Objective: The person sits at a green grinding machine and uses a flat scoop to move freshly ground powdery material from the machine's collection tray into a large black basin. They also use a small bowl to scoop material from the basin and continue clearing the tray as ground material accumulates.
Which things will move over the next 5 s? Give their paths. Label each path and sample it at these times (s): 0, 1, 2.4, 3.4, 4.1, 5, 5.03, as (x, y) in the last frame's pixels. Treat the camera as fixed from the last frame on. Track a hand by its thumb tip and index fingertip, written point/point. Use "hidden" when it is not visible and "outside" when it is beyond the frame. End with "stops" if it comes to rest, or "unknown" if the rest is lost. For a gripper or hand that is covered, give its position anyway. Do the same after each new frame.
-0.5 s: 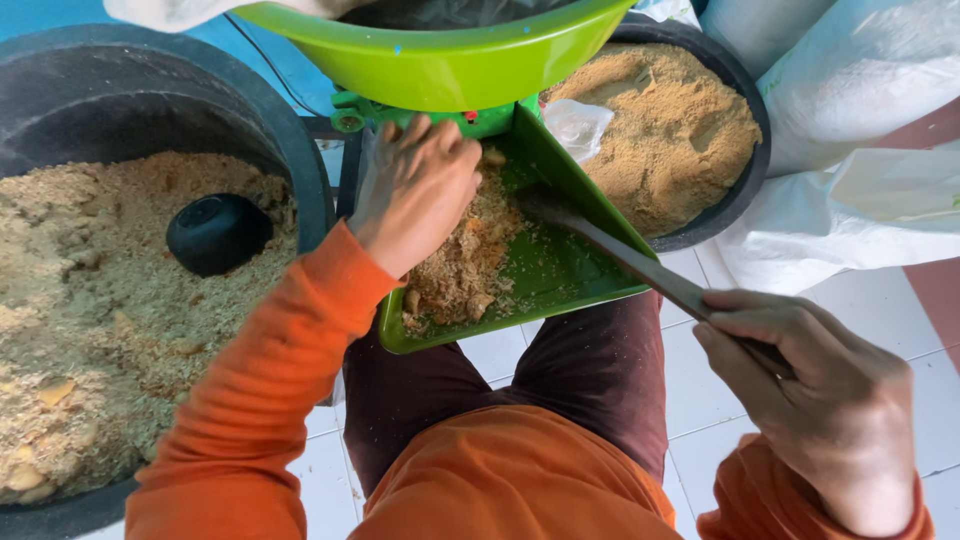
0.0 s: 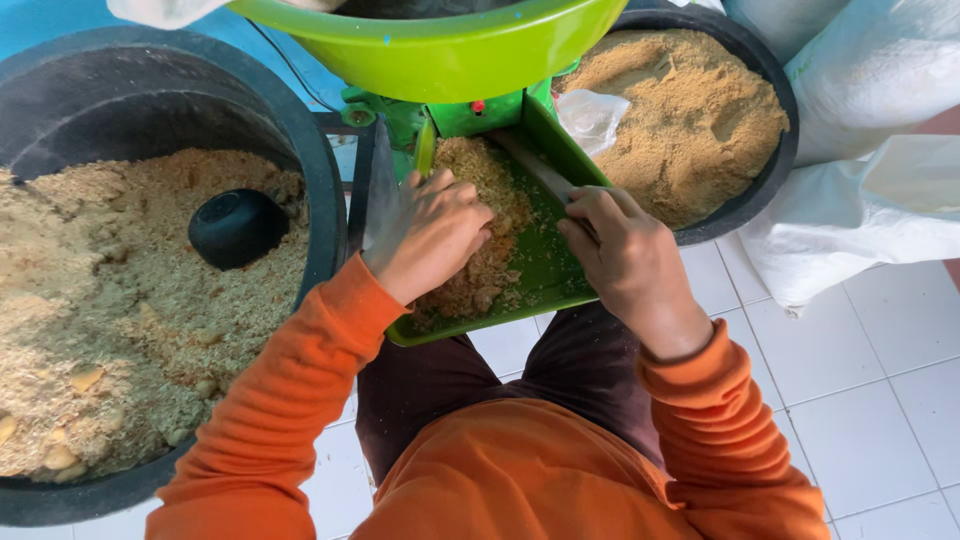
long wooden spatula: (552, 183) (611, 229) (562, 204) (541, 206) (585, 214) (737, 257) (740, 257)
left hand: (480, 236)/(477, 229) (483, 234)/(481, 217) (482, 228)/(464, 213) (484, 232)/(465, 209) (485, 236)/(472, 213) (501, 254)/(543, 241) (502, 242)/(538, 230)
right hand: (568, 232)/(579, 215) (649, 285)/(661, 265) (585, 256)/(591, 238) (569, 260)/(572, 237) (625, 274)/(630, 253) (865, 348)/(883, 317) (882, 355)/(901, 324)

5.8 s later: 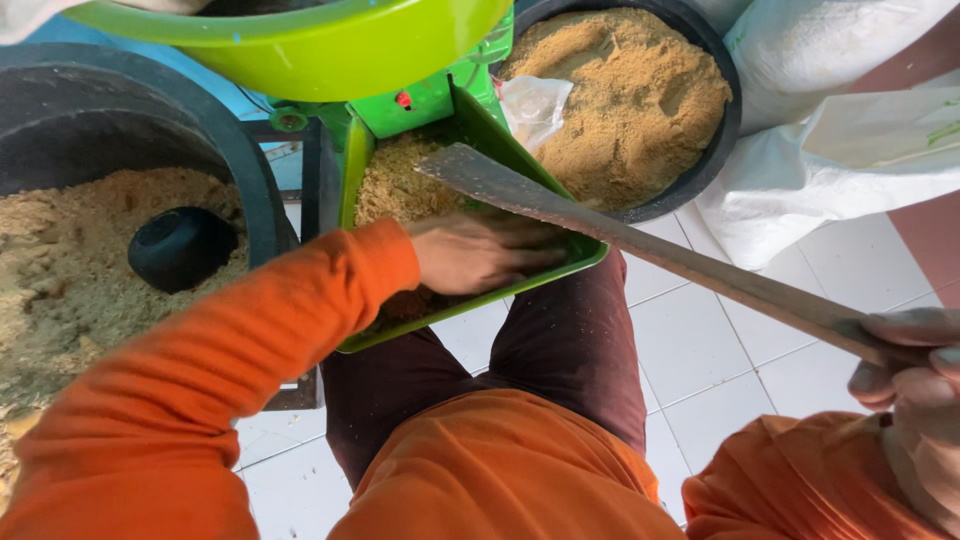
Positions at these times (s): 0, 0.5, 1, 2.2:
long wooden spatula: (667, 256) (685, 233) (556, 228) (523, 193)
pile of coarse ground meal: (413, 210) (406, 244) (408, 219) (406, 207)
left hand: (510, 273)/(548, 247) (470, 231)/(465, 201) (405, 228)/(418, 215) (446, 266)/(435, 237)
right hand: (897, 361)/(887, 344) (889, 349)/(883, 338) (611, 280)/(621, 265) (590, 243)/(600, 226)

